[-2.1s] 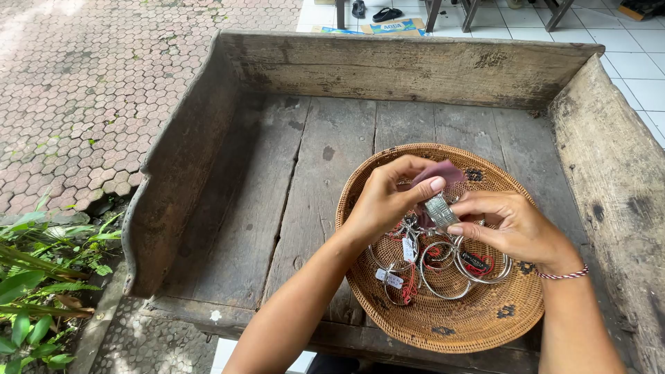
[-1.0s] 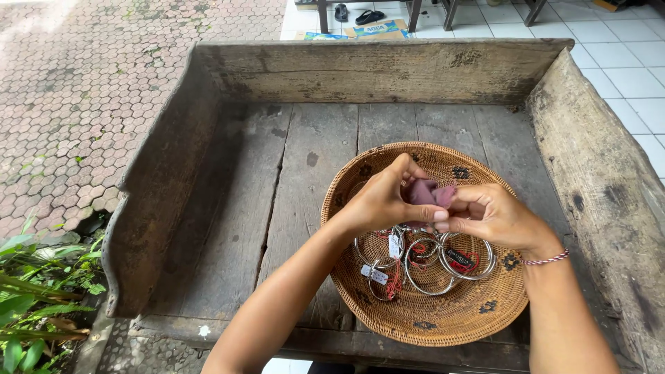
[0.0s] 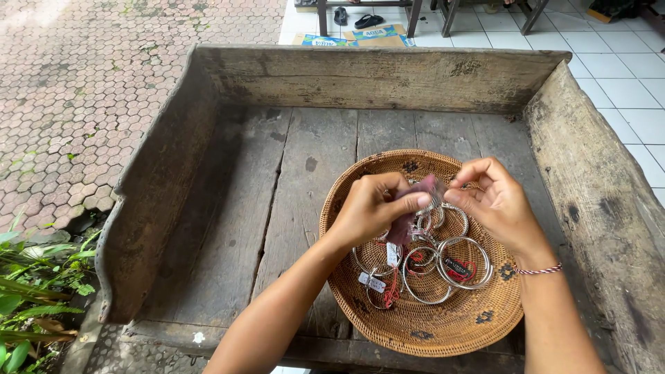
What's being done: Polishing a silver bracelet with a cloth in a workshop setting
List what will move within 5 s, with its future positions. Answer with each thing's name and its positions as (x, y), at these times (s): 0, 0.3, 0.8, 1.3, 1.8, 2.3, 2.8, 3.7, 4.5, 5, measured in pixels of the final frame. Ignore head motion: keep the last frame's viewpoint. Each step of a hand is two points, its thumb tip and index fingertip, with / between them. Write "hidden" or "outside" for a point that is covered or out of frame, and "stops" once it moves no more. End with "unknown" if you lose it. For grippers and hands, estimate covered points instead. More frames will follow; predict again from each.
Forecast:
wide silver cuff bracelet: (436, 199) (439, 181) (445, 192) (430, 219) (432, 207) (433, 198) hidden hidden hidden hidden
mauve polishing cloth: (414, 204) (425, 208) (421, 213) (412, 216) (413, 219) (420, 205) (424, 198) (424, 211) stops
left hand: (429, 200)/(398, 209) (435, 215)/(430, 219) (436, 211)/(409, 221) (435, 207)/(404, 216) (440, 217)/(428, 222) (427, 212)/(418, 210) (429, 209)/(413, 194) (433, 213)/(444, 207) (429, 206)/(431, 214) (435, 224)/(421, 215)
right hand: (449, 197)/(461, 180) (448, 199)/(434, 195) (444, 212)/(442, 220) (426, 240)/(422, 242) (426, 233)/(429, 237) (428, 218)/(433, 224) (430, 229)/(423, 219) (424, 242)/(423, 226) (422, 238)/(417, 227) (425, 234)/(415, 224)

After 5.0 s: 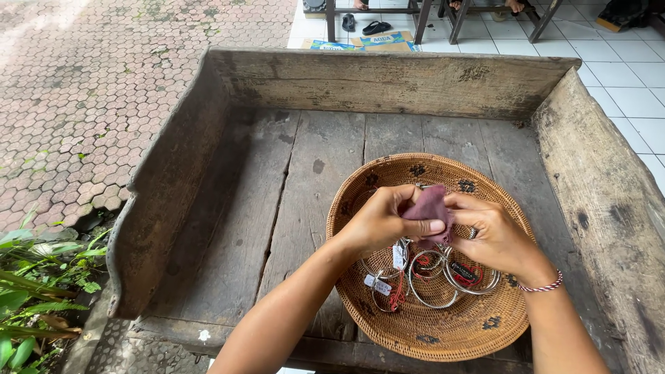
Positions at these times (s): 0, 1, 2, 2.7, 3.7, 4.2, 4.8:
left hand: (443, 227)/(428, 218) (440, 210)/(442, 200) (438, 211)/(421, 210) (434, 201)/(416, 212) (436, 207)/(419, 220) (442, 231)/(423, 197) (441, 226)/(430, 191)
right hand: (432, 237)/(423, 228) (443, 234)/(431, 206) (442, 231)/(434, 217) (445, 232)/(435, 219) (441, 235)/(445, 235) (445, 237)/(427, 217) (436, 238)/(436, 226)

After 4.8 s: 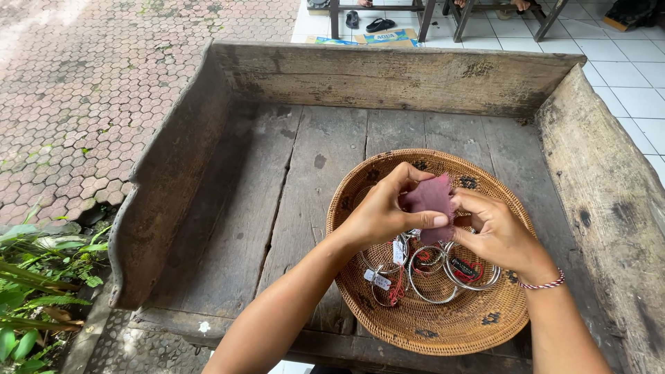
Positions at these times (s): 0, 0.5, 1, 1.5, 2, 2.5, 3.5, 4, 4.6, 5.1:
wide silver cuff bracelet: (438, 204) (447, 213) (443, 199) (439, 186) (437, 185) (435, 182) (449, 203) (454, 203) (454, 195) (451, 204)
mauve polishing cloth: (432, 205) (424, 198) (427, 205) (431, 205) (429, 207) (428, 208) (435, 220) (440, 220) (433, 203) (428, 205)
left hand: (442, 222)/(431, 187) (435, 195)/(416, 198) (434, 194)/(437, 184) (443, 218)/(423, 201) (435, 193)/(422, 213) (436, 201)/(428, 207) (449, 212)/(438, 220) (450, 217)/(441, 223) (450, 205)/(447, 205) (438, 195)/(428, 207)
right hand: (436, 234)/(437, 222) (434, 239)/(435, 230) (437, 247)/(428, 229) (451, 237)/(441, 197) (445, 232)/(443, 210) (451, 215)/(459, 192) (462, 202)/(438, 191) (465, 204)/(443, 190) (464, 198)/(454, 175) (450, 213)/(440, 192)

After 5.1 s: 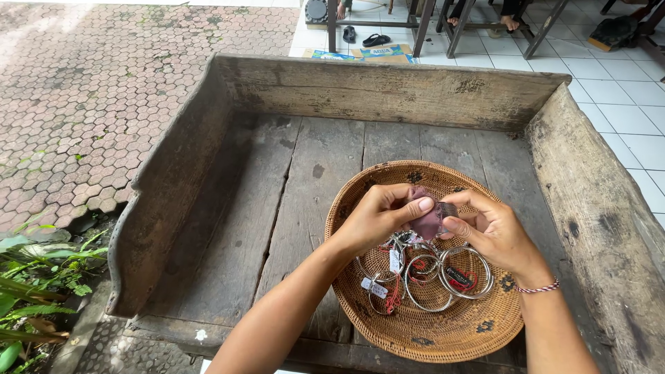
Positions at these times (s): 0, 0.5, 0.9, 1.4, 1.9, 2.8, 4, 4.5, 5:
wide silver cuff bracelet: (446, 213) (445, 218) (443, 212) (444, 211) (442, 219) (418, 227) (451, 196) (449, 206) (453, 207)
mauve polishing cloth: (424, 214) (422, 217) (421, 209) (421, 208) (420, 214) (422, 212) (436, 220) stops
left hand: (434, 204)/(424, 216) (437, 211)/(425, 220) (436, 218)/(430, 216) (432, 198)/(428, 211) (430, 199)/(422, 216) (414, 240)/(421, 220) (447, 244)/(424, 230) (444, 239)/(433, 235) (445, 240)/(431, 241)
right hand: (445, 222)/(435, 201) (440, 230)/(431, 211) (442, 224)/(436, 206) (444, 224)/(438, 213) (439, 230)/(430, 216) (433, 244)/(423, 225) (455, 210)/(463, 214) (456, 216)/(465, 219) (454, 214)/(442, 183)

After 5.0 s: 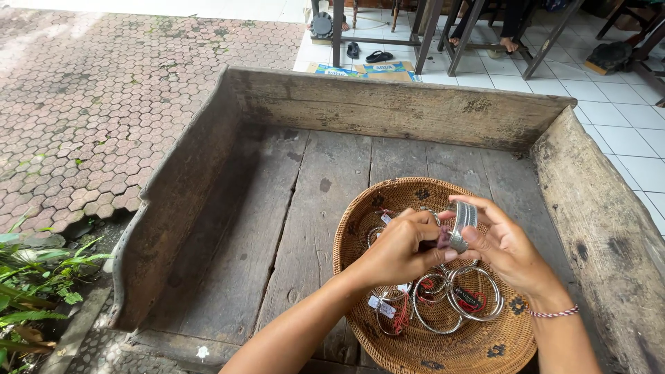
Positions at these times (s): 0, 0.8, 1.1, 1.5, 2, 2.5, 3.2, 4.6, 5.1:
wide silver cuff bracelet: (462, 225) (459, 225) (457, 226) (456, 227) (455, 231) (450, 234) (445, 242) (448, 251) (449, 265)
mauve polishing cloth: (443, 238) (434, 233) (437, 239) (436, 238) (432, 248) (426, 240) (420, 260) (422, 264) (424, 269)
left hand: (455, 259)/(440, 260) (453, 257)/(414, 247) (451, 257)/(439, 262) (450, 260)/(422, 259) (449, 264)/(426, 263) (453, 250)/(418, 245) (448, 255)/(439, 265) (453, 253)/(433, 268) (458, 259)/(447, 269)
right hand: (464, 232)/(451, 201) (455, 245)/(448, 208) (451, 247)/(445, 210) (452, 247)/(446, 211) (451, 255)/(446, 214) (445, 267)/(443, 224) (442, 274)/(438, 232) (440, 279)/(440, 244) (443, 296)/(439, 250)

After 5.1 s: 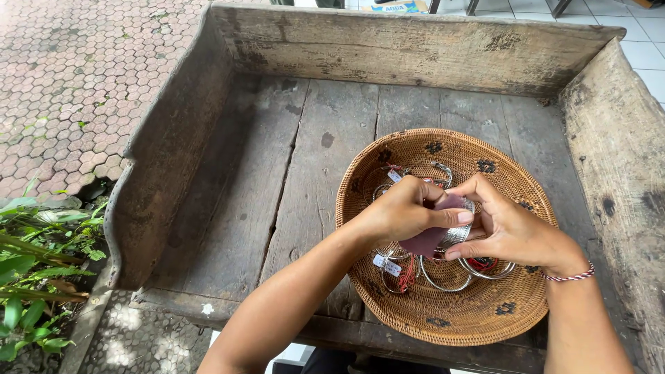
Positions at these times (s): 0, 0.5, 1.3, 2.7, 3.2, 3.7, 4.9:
wide silver cuff bracelet: (459, 224) (463, 216) (469, 200) (471, 191) (465, 201) (463, 190) (472, 196)
mauve polishing cloth: (432, 229) (437, 220) (446, 205) (466, 198) (457, 214) (459, 211) (451, 199)
left hand: (470, 218)/(457, 229) (471, 213)/(458, 222) (472, 212)/(442, 211) (467, 205)/(477, 200) (464, 216)/(465, 222) (466, 209)/(457, 217) (452, 182)/(458, 192)
right hand: (451, 256)/(450, 208) (449, 247)/(446, 198) (450, 236)/(445, 171) (455, 222)/(455, 161) (456, 233)/(446, 175) (463, 230)/(450, 169) (490, 184)/(467, 176)

